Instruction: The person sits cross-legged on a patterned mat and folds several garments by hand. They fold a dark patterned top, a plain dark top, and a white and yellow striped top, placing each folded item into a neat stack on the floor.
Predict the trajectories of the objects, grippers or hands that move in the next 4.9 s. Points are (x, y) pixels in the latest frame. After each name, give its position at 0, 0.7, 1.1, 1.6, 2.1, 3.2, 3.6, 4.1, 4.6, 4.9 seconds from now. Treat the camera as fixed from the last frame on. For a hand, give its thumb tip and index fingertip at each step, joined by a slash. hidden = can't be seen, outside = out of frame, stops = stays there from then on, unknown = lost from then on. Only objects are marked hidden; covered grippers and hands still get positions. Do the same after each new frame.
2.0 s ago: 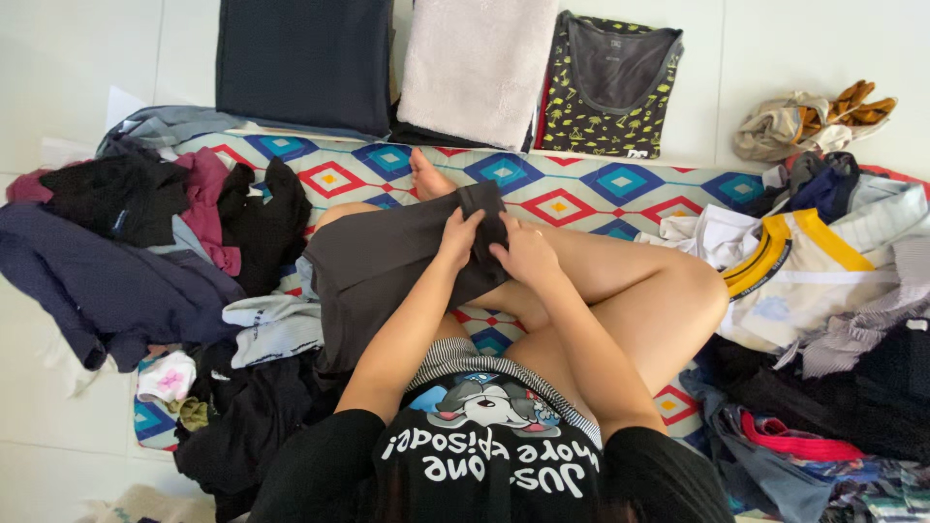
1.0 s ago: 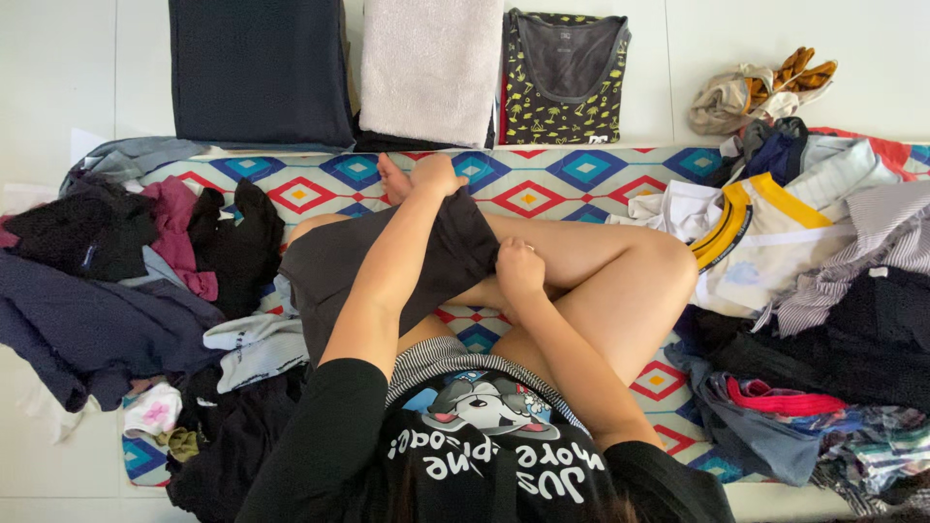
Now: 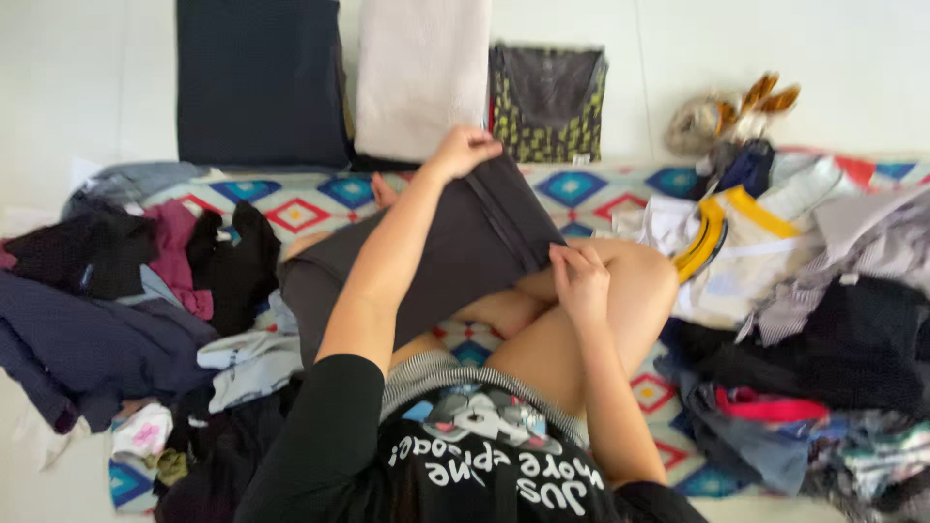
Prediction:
dark gray tank top: (433, 259) (391, 306) (346, 324) (353, 310) (361, 306) (576, 88) (552, 106) (544, 92) stops
left hand: (499, 150)/(492, 152) (419, 180)/(418, 153) (277, 251)/(303, 246) (282, 295)/(286, 288) (288, 309)/(289, 286) (506, 72)/(505, 75) (502, 75)/(485, 90) (501, 109)/(495, 121) (496, 122)/(493, 120) (497, 127)/(490, 113)
right hand: (554, 254)/(555, 246) (478, 307)/(475, 282) (367, 394)/(336, 384) (337, 408)/(331, 402) (331, 395)/(331, 384) (635, 63)/(641, 54) (590, 73)/(613, 58) (587, 106)/(595, 102) stops

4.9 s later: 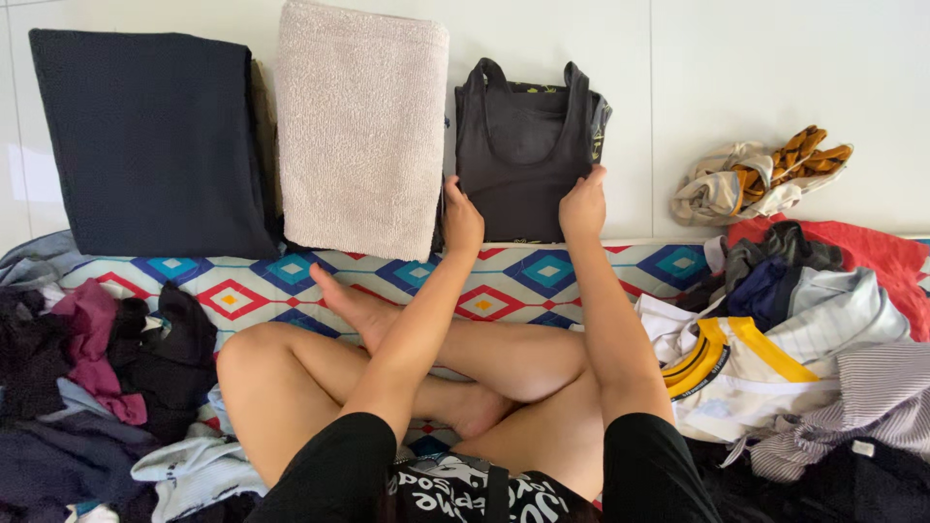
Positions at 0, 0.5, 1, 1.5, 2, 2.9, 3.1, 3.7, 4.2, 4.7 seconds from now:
dark gray tank top: (523, 166) (509, 148) (535, 193) stops
white and yellow striped jersey: (748, 375) (748, 375) (748, 375) (770, 390) (604, 434) (328, 340) (353, 392) (437, 459) (412, 449) (524, 497)
left hand: (464, 195)/(456, 176) (566, 217)/(556, 179) (571, 226)/(560, 181) (516, 365)/(525, 349) (474, 459)/(479, 433) outside (27, 473)/(12, 445) (304, 506)/(302, 477) outside outside
right hand: (585, 174)/(597, 162) (565, 129)/(575, 102) (580, 179)/(604, 144) (757, 408)/(764, 398) outside (660, 367)/(659, 348) outside outside/(658, 519) outside outside

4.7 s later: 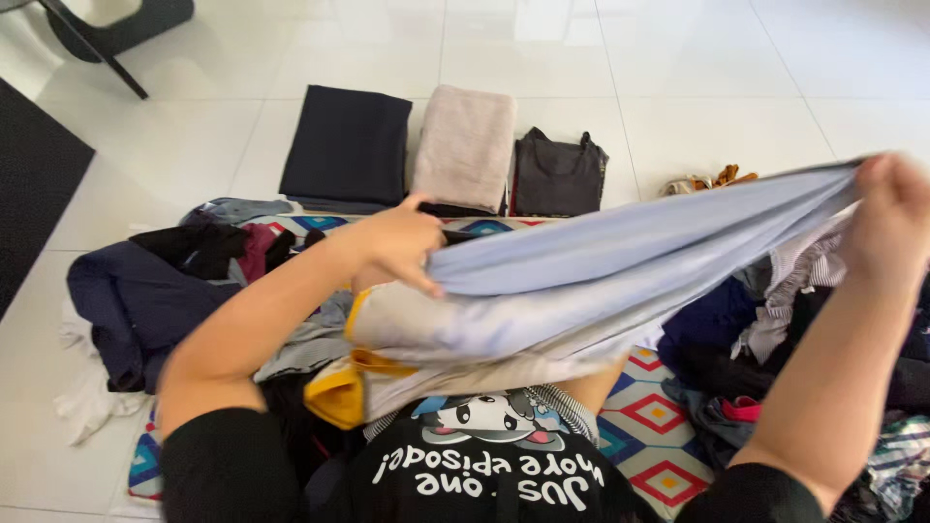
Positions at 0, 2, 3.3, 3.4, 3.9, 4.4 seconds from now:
white and yellow striped jersey: (559, 283) (329, 60) (490, 285) (488, 284) (481, 280) (518, 294)
left hand: (431, 289)/(424, 257) (295, 57)/(293, 32) (340, 268)/(334, 246) (336, 258)/(331, 240) (324, 242)/(324, 230) (224, 214)/(227, 204)
right hand: (869, 168)/(851, 168) outside (611, 381)/(608, 344) (613, 376)/(605, 344) (627, 331)/(625, 310) (775, 286)/(782, 287)

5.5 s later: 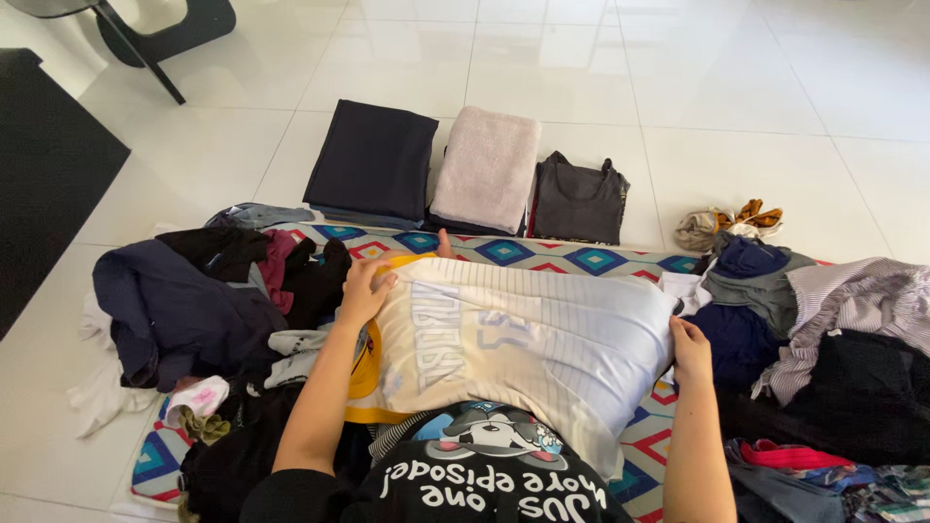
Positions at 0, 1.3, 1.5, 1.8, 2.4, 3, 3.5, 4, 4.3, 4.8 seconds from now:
white and yellow striped jersey: (516, 341) (521, 337) (519, 335) (519, 337) (519, 343) (530, 301) (536, 286) (502, 133) (493, 240) (510, 321)
left hand: (392, 279)/(387, 266) (418, 256)/(408, 243) (398, 263)/(386, 254) (394, 268)/(383, 259) (391, 280)/(388, 278) (321, 211)/(320, 209) (268, 144)/(252, 128) (262, 97)/(243, 79) (306, 279)/(303, 269) (324, 357)/(319, 351)
right hand: (671, 314)/(669, 316) (681, 300)/(675, 304) (683, 302)/(677, 302) (681, 300)/(669, 301) (684, 294)/(676, 297) (778, 256)/(773, 270) (800, 161)/(818, 150) (760, 74)/(756, 74) (707, 283)/(705, 281) (677, 402)/(681, 399)

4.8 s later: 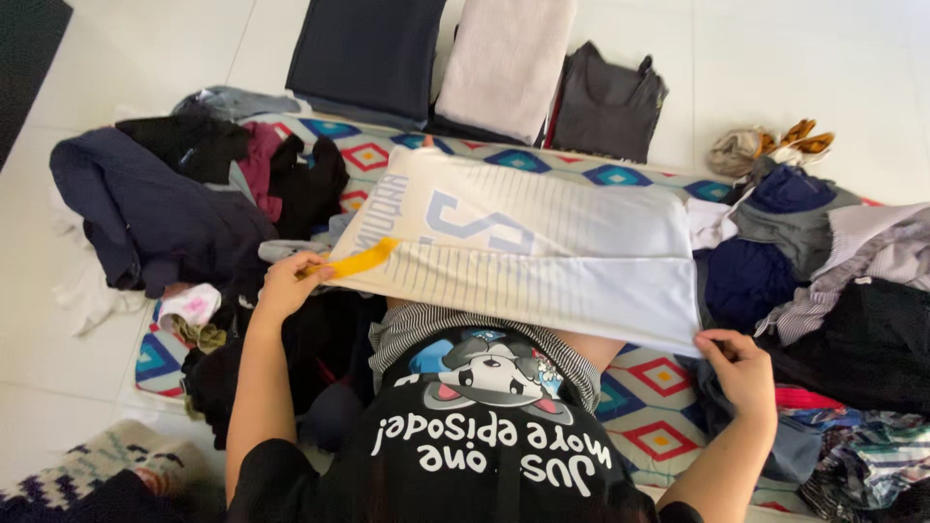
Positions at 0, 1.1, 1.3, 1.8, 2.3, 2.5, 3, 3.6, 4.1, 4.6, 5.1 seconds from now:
left hand: (330, 272)/(324, 266) (390, 254)/(385, 254) (390, 250)/(386, 250) (384, 256)/(377, 239) (304, 251)/(292, 259) (303, 260)/(289, 273) (298, 264)/(282, 252) (387, 249)/(366, 236) (432, 266)/(395, 232) (415, 241)/(382, 218) (457, 165)/(439, 144)
right hand: (697, 341)/(701, 337) (714, 307)/(711, 315) (692, 298)/(690, 306) (676, 296)/(669, 296) (669, 291)/(646, 285) (671, 288)/(649, 284) (682, 290)/(672, 302) (670, 286)/(678, 288) (611, 285)/(660, 278) (644, 271)/(677, 269) (630, 172)/(645, 171)

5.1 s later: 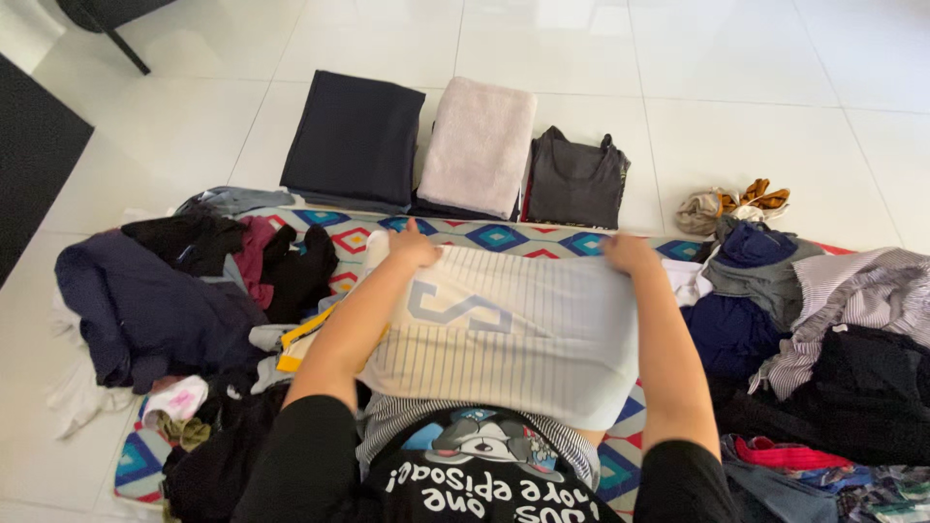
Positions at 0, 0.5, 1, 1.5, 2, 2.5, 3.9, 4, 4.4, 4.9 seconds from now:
white and yellow striped jersey: (501, 331) (505, 334) (510, 313) (513, 315) (515, 316) (498, 341) (497, 350) (499, 351) (500, 358) (498, 347)
left hand: (436, 252)/(420, 233) (424, 249)/(409, 227) (418, 201)/(416, 194) (421, 208)/(419, 201) (409, 200)/(411, 198) (386, 319)/(384, 312) (383, 326)/(386, 313) (384, 331)/(392, 312) (383, 329)/(374, 284) (379, 324)/(355, 283)
right hand: (599, 249)/(613, 247) (602, 267)/(617, 272) (647, 239)/(660, 230) (666, 230)/(678, 225) (677, 235)/(685, 227) (662, 358)/(665, 349) (649, 329)/(656, 316) (652, 332)/(654, 319) (665, 329)/(668, 311) (665, 329)/(675, 313)

